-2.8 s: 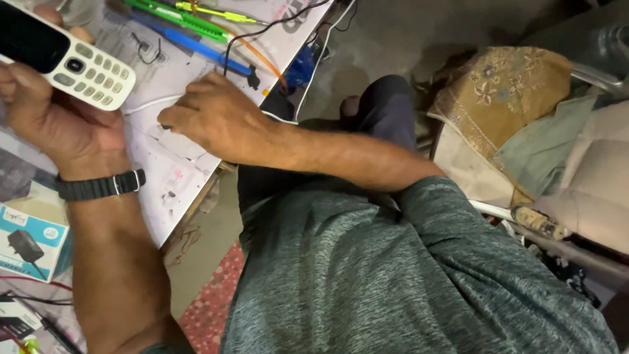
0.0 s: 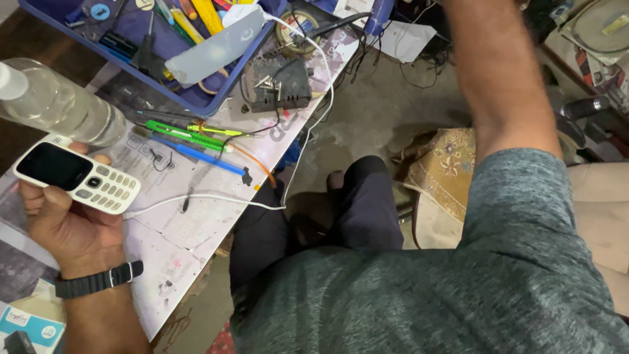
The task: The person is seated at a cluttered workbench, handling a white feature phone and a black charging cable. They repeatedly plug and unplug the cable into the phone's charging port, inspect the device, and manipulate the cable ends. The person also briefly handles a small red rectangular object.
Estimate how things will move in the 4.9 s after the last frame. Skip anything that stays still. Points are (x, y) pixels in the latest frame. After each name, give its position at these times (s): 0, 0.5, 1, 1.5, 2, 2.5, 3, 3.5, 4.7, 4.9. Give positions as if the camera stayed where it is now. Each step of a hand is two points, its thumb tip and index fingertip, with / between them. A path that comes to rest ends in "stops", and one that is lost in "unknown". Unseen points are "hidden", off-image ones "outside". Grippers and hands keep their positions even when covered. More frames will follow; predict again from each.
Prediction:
white feature phone: (79, 177) (107, 154) (131, 135) (70, 124) (90, 123) (99, 125) (101, 127) (95, 132) (105, 136) (105, 137)
black charging cable: (187, 202) (187, 202) (164, 171) (75, 192) (81, 182) (82, 184) (72, 190) (80, 183) (91, 180) (97, 179)

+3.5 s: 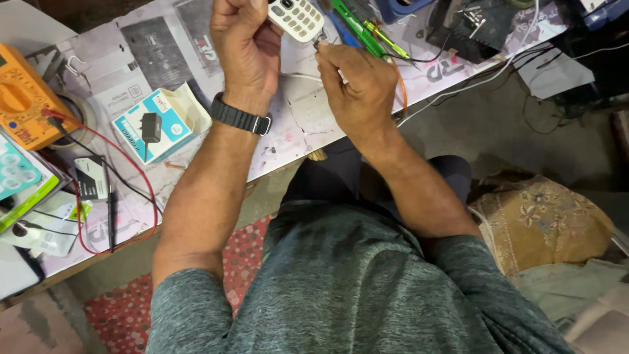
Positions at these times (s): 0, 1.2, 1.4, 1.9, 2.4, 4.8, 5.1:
white feature phone: (291, 12) (299, 21) (298, 22) (304, 34) (300, 29) (309, 41) (310, 41)
black charging cable: (317, 46) (323, 50) (322, 52) (331, 78) (349, 86) (337, 83) (341, 80)
left hand: outside/(253, 8) (267, 6)/(257, 3) (266, 5)/(257, 6) (279, 26)/(262, 36) (290, 38)/(276, 16) (279, 30)/(272, 24) (282, 27)/(274, 23)
right hand: (321, 56)/(325, 45) (326, 57)/(328, 49) (326, 58)/(328, 51) (310, 89)/(350, 36) (308, 92)/(349, 34) (321, 76)/(330, 74) (324, 74)/(335, 70)

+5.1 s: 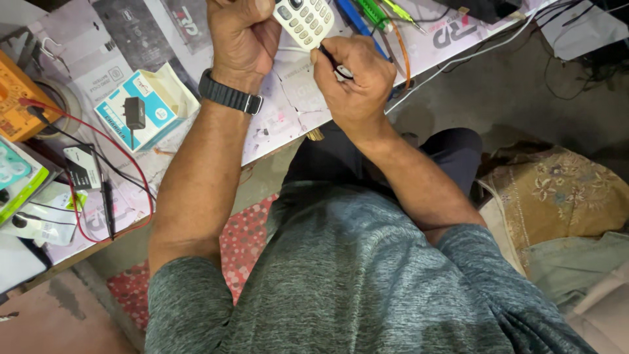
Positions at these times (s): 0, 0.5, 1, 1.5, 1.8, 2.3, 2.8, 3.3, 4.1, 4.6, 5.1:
white feature phone: (300, 15) (306, 14) (305, 19) (305, 23) (306, 26) (309, 27) (303, 13) (305, 18) (304, 23) (311, 23) (310, 22)
black charging cable: (329, 58) (330, 50) (326, 55) (327, 68) (327, 71) (326, 72) (327, 78) (323, 80) (323, 85) (327, 84) (326, 80)
left hand: outside (272, 6)/(255, 4) (275, 9)/outside (272, 11)/(258, 3) (275, 12)/(263, 7) (280, 15)/(273, 5) (292, 29)/outside (290, 30)/(295, 1) (293, 32)/(299, 9) (298, 27)/outside (295, 23)/outside
right hand: (316, 52)/(327, 47) (321, 54)/(335, 48) (317, 56)/(331, 53) (309, 70)/(334, 48) (303, 75)/(347, 16) (299, 69)/(337, 20) (302, 75)/(335, 36) (301, 78)/(330, 42) (300, 82)/(325, 47) (305, 80)/(331, 46) (302, 75)/(334, 37)

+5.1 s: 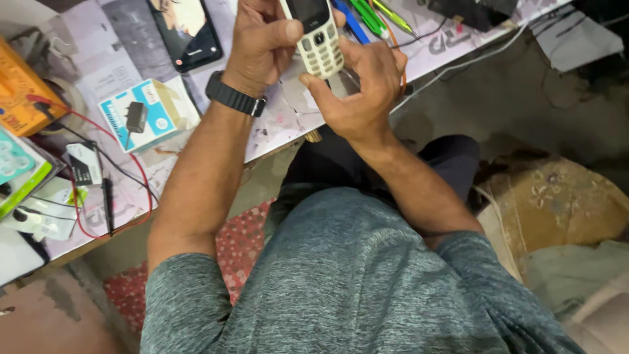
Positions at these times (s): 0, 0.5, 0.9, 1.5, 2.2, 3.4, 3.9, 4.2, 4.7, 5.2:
white feature phone: (313, 28) (311, 25) (314, 25) (313, 24) (318, 20) (327, 34) stops
black charging cable: (328, 85) (331, 65) (335, 67) (333, 62) (337, 67) (364, 87) (365, 89) (366, 88) (347, 92) (339, 92)
left hand: (299, 28)/(305, 5) (276, 7)/outside (279, 12)/outside (280, 11)/outside (292, 16)/(284, 23) (316, 38)/(328, 11) (319, 41)/(332, 9) (320, 42)/(334, 11) (321, 41)/(336, 7) (317, 39)/(323, 17)
right hand: (304, 79)/(337, 43) (319, 65)/(336, 59) (323, 62)/(335, 60) (325, 66)/(337, 61) (327, 68)/(348, 74) (321, 79)/(344, 52) stops

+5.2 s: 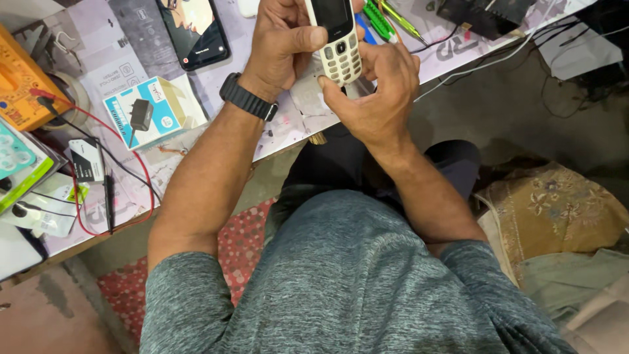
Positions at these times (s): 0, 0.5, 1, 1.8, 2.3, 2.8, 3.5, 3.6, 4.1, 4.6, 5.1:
white feature phone: (335, 33) (340, 28) (348, 21) (360, 26) (353, 28) (334, 40) (328, 45) (331, 44) (333, 41) (327, 50) (336, 53)
black charging cable: (344, 90) (348, 90) (354, 85) (358, 93) (351, 80) (335, 94) stops
red phone battery: hidden hidden hidden hidden hidden (334, 45) (404, 39) (404, 46) (397, 60) (351, 58) (343, 56)
left hand: (324, 35)/(331, 14) (328, 35)/(318, 21) (336, 29)/(330, 18) (350, 29)/(355, 20) (339, 12)/(356, 11) (303, 12)/(357, 30) outside/(357, 34) outside/(359, 27) outside/(358, 25) (315, 8)/(358, 39) (319, 12)/(357, 41)
right hand: (325, 80)/(354, 54) (330, 80)/(359, 60) (336, 72)/(365, 57) (373, 25)/(372, 23) (357, 16)/(366, 11) (354, 50)/(355, 27) (422, 17)/(410, 25) (424, 25)/(409, 27) (418, 48)/(398, 34) (357, 49)/(356, 38) (345, 42)/(351, 43)

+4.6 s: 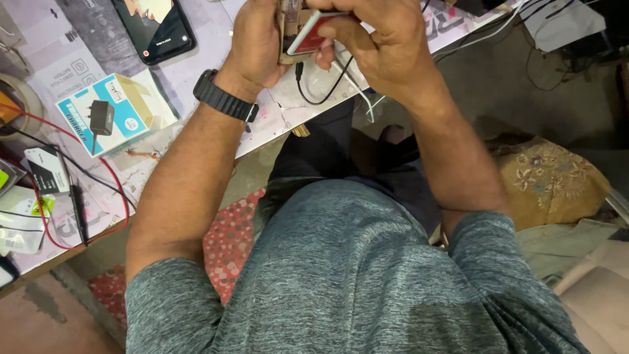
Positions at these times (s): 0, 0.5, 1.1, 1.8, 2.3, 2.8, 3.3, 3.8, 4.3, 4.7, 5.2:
white feature phone: (293, 26) (303, 29) outside outside outside outside outside outside outside (344, 1) (341, 4)
black charging cable: (299, 74) (301, 76) (334, 53) (362, 64) (360, 67) (354, 62) (356, 58) (353, 61) (356, 60) (350, 66) (345, 66)
red phone battery: (316, 32) (308, 31) (322, 16) outside (331, 5) (326, 4) outside outside outside (336, 0) outside
left hand: outside/(326, 12) outside/(325, 14) outside (335, 9)/outside (338, 21)/outside (333, 19)/outside (336, 18)/outside (338, 15)/outside (338, 16)/outside (338, 18)/outside (339, 19)/outside
right hand: (321, 22)/(318, 9) (309, 14)/(315, 15) (296, 45)/outside (371, 30)/outside (363, 39)/outside (364, 30)/outside (365, 25)/outside (360, 34)/outside (360, 33)/outside (357, 48)/outside (343, 46)/outside

